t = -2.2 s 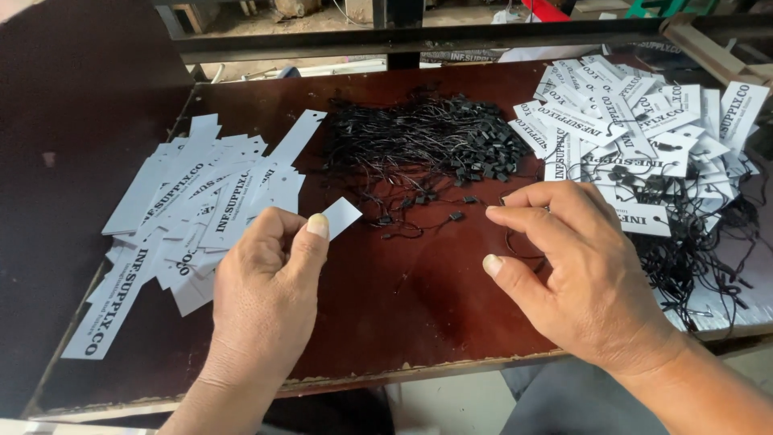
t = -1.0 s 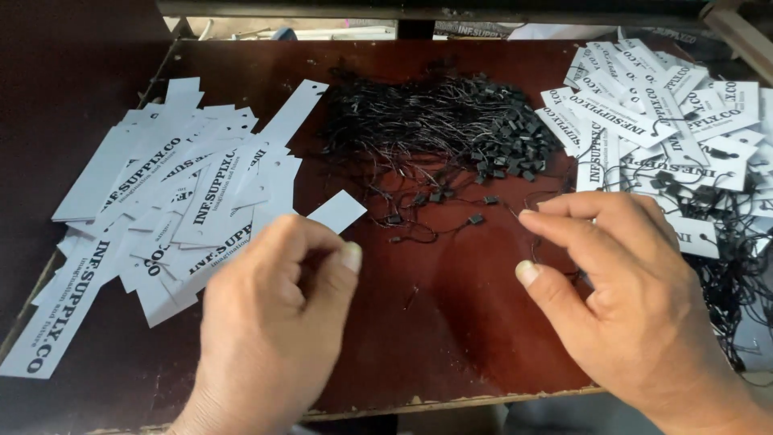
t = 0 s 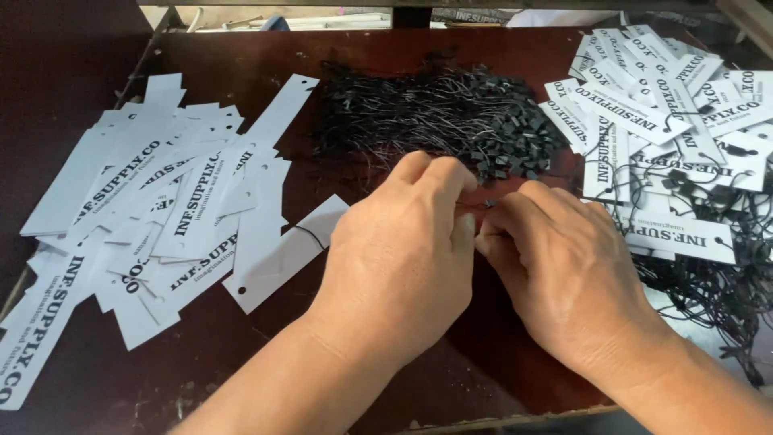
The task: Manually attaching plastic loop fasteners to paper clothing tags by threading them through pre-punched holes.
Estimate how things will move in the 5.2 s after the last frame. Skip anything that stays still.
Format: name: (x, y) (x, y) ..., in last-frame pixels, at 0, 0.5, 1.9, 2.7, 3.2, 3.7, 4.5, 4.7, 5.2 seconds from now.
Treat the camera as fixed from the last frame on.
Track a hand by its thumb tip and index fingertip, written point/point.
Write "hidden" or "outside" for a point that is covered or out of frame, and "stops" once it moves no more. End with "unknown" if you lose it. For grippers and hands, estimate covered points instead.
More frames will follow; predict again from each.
white printed paper tag: (197, 199) (197, 199) (197, 199) (197, 199) (197, 199) (196, 178) (196, 201) (185, 192) (148, 189)
black string loop fastener: (471, 208) (597, 202) (502, 218) (519, 299) stops
left hand: (457, 215)/(462, 204) (411, 177)/(416, 181) (479, 238)/(499, 208) (323, 224)/(298, 189) (203, 206)/(164, 226) (198, 207)/(138, 193) (162, 258)/(181, 281) (184, 192)/(172, 212) (138, 175)/(126, 175)
right hand: (495, 225)/(498, 239) (645, 161)/(650, 157) (498, 246)/(499, 241) (505, 240)/(513, 264) stops

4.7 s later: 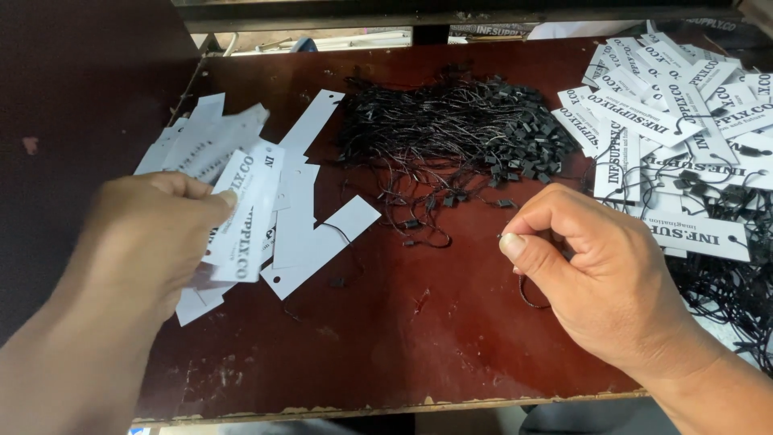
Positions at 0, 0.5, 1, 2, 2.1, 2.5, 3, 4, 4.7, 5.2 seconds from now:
white printed paper tag: (236, 193) (208, 190) (351, 218) (487, 248) (494, 266) (498, 298) (494, 318) (538, 322) (560, 308) (756, 100)
black string loop fastener: (524, 291) (524, 292) (524, 286) (519, 226) (518, 225) (521, 230) (519, 232) hidden hidden (576, 212)
left hand: (232, 195)/(222, 212) (199, 179)/(188, 180) (322, 244)/(349, 171) (468, 192)/(489, 191) (474, 198)/(502, 184) (510, 238)/(537, 247) (507, 246)/(520, 259) (498, 233)/(486, 250) (485, 227)/(483, 246) (467, 235)/(473, 256)
right hand: (510, 236)/(518, 257) (508, 236)/(515, 257) (512, 232)/(520, 251) (524, 225)/(529, 239) (525, 225)/(529, 238) (526, 226)/(529, 239) (528, 235)/(522, 256) (520, 237)/(515, 250) (503, 277)/(492, 235) (666, 144)/(654, 153)

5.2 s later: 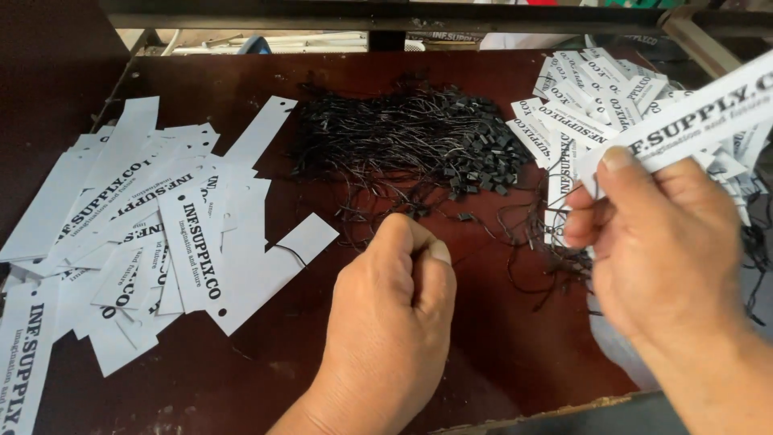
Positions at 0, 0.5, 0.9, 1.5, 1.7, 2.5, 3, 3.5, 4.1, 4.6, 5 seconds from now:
white printed paper tag: (688, 123) (724, 112) (660, 125) (609, 149) stops
black string loop fastener: (531, 230) (621, 198) (616, 182) (588, 176) stops
black string loop fastener: (471, 219) (471, 219) (471, 219) hidden hidden hidden (456, 226) (463, 240) (507, 233) (499, 268) (481, 265)
left hand: (425, 255)/(432, 277) (452, 291)/(445, 296) (469, 305)/(456, 325) (442, 322)/(451, 324) (439, 317)/(461, 318) (439, 313)/(461, 314) (433, 281)/(442, 251) (434, 284)/(433, 205) (440, 263)/(452, 259) (473, 277)/(467, 261) (446, 271)/(448, 270)
right hand: (610, 160)/(600, 170) (673, 156)/(685, 166) (662, 149)/(686, 131) (461, 234)/(447, 218) (467, 239)/(444, 217) (475, 237)/(467, 239) (469, 227)/(484, 236) (476, 239)/(484, 243) (615, 177)/(619, 160) (508, 244)/(495, 216) (464, 258)/(444, 253)

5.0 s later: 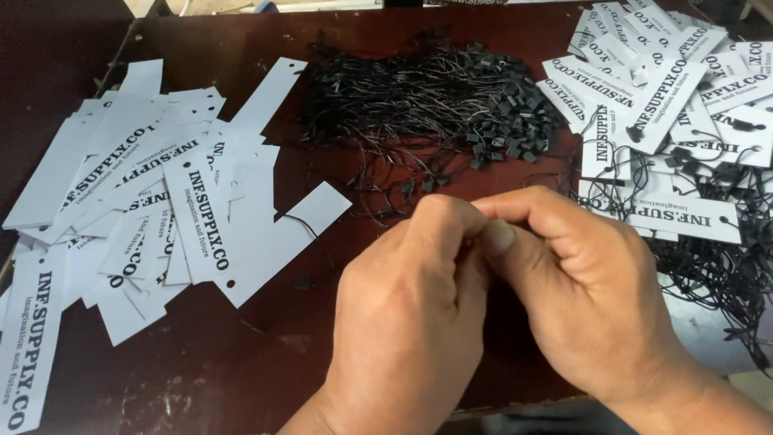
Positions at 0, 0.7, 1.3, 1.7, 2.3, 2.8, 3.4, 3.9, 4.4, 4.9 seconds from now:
white printed paper tag: (109, 164) (109, 164) (109, 164) (109, 164) (109, 164) (109, 164) (109, 164) (38, 115) outside (158, 113)
black string loop fastener: (508, 235) (479, 231) (465, 241) (470, 247) (473, 228) (481, 270) stops
left hand: (467, 242)/(470, 240) (442, 238)/(454, 231) (456, 227)/(441, 215) (459, 223)/(449, 213) (451, 207)/(437, 193) (186, 168)/(90, 198) (173, 177)/(92, 162) (170, 177)/(79, 129) (138, 177)/(93, 147) (210, 138)/(172, 83)
right hand: (487, 228)/(465, 223) (509, 211)/(513, 239) (467, 251)/(461, 203) (471, 261)/(467, 263) (483, 228)/(480, 247) (477, 234)/(477, 253) stops

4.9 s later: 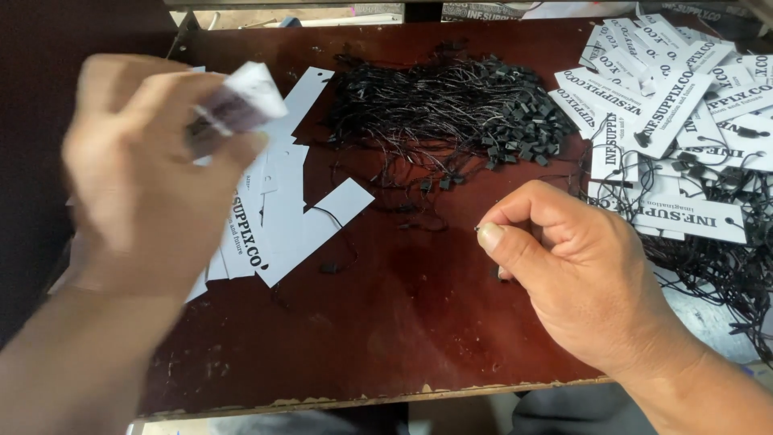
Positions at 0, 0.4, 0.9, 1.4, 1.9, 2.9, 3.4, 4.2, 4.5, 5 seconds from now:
white printed paper tag: (236, 106) (489, 238) (482, 185) (507, 176) (496, 200) (508, 278) (504, 298) (562, 116) (623, 98) (672, 68)
black string loop fastener: (496, 266) (504, 261) (515, 253) (570, 254) (521, 204) (508, 201) (491, 186) (456, 157) (485, 180) (516, 189)
left hand: (252, 137)/(225, 86) (458, 252)/(477, 196) (503, 165)/(485, 105) (494, 185)/(467, 101) (492, 154)/(473, 95) (496, 199)/(504, 236) (488, 208)/(478, 216) (390, 116)/(411, 129) (367, 136)/(365, 151) (392, 158)/(400, 191)
right hand: (492, 233)/(489, 249) (506, 224)/(481, 217) (519, 219)/(524, 238) (566, 188)/(555, 194) (538, 196)/(528, 206) (514, 211)/(507, 219) (521, 215)/(499, 237) (509, 199)/(501, 213) (564, 180)/(543, 173) (622, 135)/(628, 167)

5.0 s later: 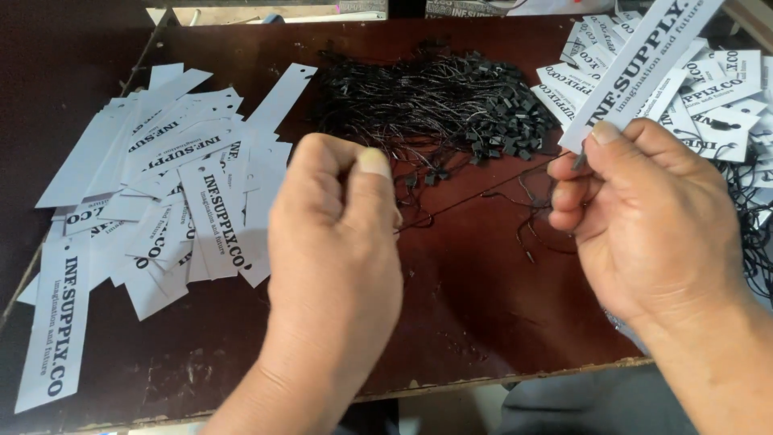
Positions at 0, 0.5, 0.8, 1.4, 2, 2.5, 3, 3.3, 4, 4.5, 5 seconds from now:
white printed paper tag: (640, 66) (664, 69) (683, 62) (677, 93) stops
black string loop fastener: (495, 186) (554, 186) (591, 162) hidden hidden hidden hidden hidden hidden hidden hidden
black string loop fastener: hidden hidden hidden hidden (435, 180) (435, 180) (418, 181) (434, 193) (447, 189) (460, 174) (487, 156)
left hand: (372, 158)/(381, 190) (463, 216)/(470, 241) (461, 221)/(459, 245) (458, 220)/(458, 240) (470, 234)/(457, 257) (401, 212)/(405, 206) (417, 236)/(422, 244) (416, 235)/(423, 244) (420, 236)/(423, 245) (434, 204)/(439, 173) (452, 178)/(464, 162)
right hand: (596, 132)/(603, 163) (623, 142)/(635, 144) (654, 124)/(701, 78) (533, 166)/(522, 145) (509, 192)/(489, 167) (493, 194)/(488, 172) (478, 211)/(428, 180) (460, 204)/(462, 196) (488, 180)/(472, 184) (485, 185)/(477, 162) (507, 165)/(490, 170)

